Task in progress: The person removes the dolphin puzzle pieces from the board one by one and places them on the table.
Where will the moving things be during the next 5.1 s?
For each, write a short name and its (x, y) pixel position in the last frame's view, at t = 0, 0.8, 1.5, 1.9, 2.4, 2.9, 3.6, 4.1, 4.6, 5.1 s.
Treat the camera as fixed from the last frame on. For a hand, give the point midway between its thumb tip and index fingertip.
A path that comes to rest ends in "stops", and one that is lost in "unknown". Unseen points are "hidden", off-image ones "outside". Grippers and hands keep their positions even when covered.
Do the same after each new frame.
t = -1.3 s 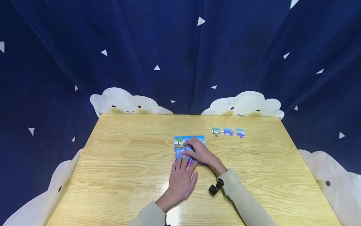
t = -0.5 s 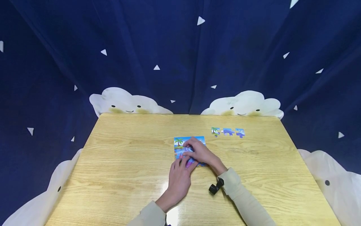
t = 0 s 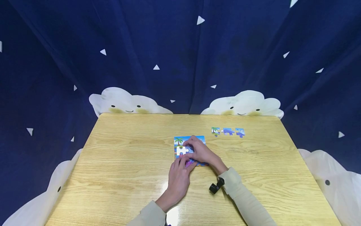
blue water puzzle piece: (180, 151) (181, 150) (182, 150) (195, 145) (215, 143) (217, 144) stops
right hand: (185, 151) (184, 152) (188, 150) (199, 144) (217, 144) (219, 144) (220, 144) (217, 142) (194, 147) (193, 149)

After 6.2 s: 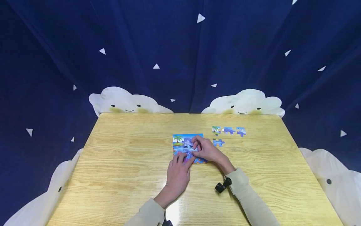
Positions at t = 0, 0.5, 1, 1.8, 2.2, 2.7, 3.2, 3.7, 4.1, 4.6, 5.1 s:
dolphin face puzzle piece: (189, 147) (188, 147) (188, 148) (188, 147) (189, 147) (190, 147) (200, 144) (217, 144) (228, 143) stops
right hand: (193, 148) (192, 148) (192, 148) (192, 148) (192, 149) (193, 148) (204, 145) (220, 145) (232, 143) stops

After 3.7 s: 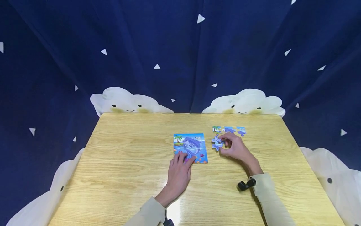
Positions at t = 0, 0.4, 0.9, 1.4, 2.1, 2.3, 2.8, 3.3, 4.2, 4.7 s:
dolphin face puzzle piece: (217, 143) (229, 142) stops
right hand: (220, 144) (233, 143) (236, 143) (235, 143) (236, 143) (236, 141) (229, 143) (211, 149) (203, 148) (202, 149)

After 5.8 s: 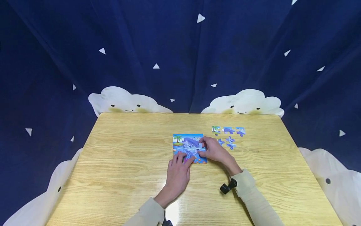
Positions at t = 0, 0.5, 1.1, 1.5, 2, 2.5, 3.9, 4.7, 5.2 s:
dolphin tail and sea puzzle piece: (200, 148) (200, 147) (200, 147) (200, 147) (200, 146) (212, 145) (243, 143) stops
right hand: (199, 148) (200, 148) (200, 148) (200, 148) (203, 146) (216, 145) (247, 143) (239, 141) (214, 146)

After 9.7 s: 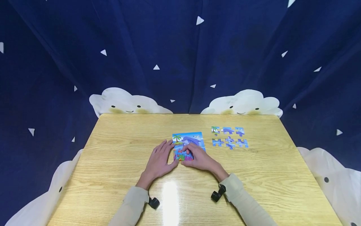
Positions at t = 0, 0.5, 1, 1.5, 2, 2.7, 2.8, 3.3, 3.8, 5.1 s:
coral and red fish corner puzzle piece: (179, 156) (180, 156) (180, 156) (181, 155) (182, 156) (202, 154) (205, 154) (218, 155) (219, 154) (220, 152)
right hand: (184, 157) (183, 157) (183, 158) (185, 159) (186, 158) (205, 155) (208, 155) (220, 157) (221, 156) (195, 154)

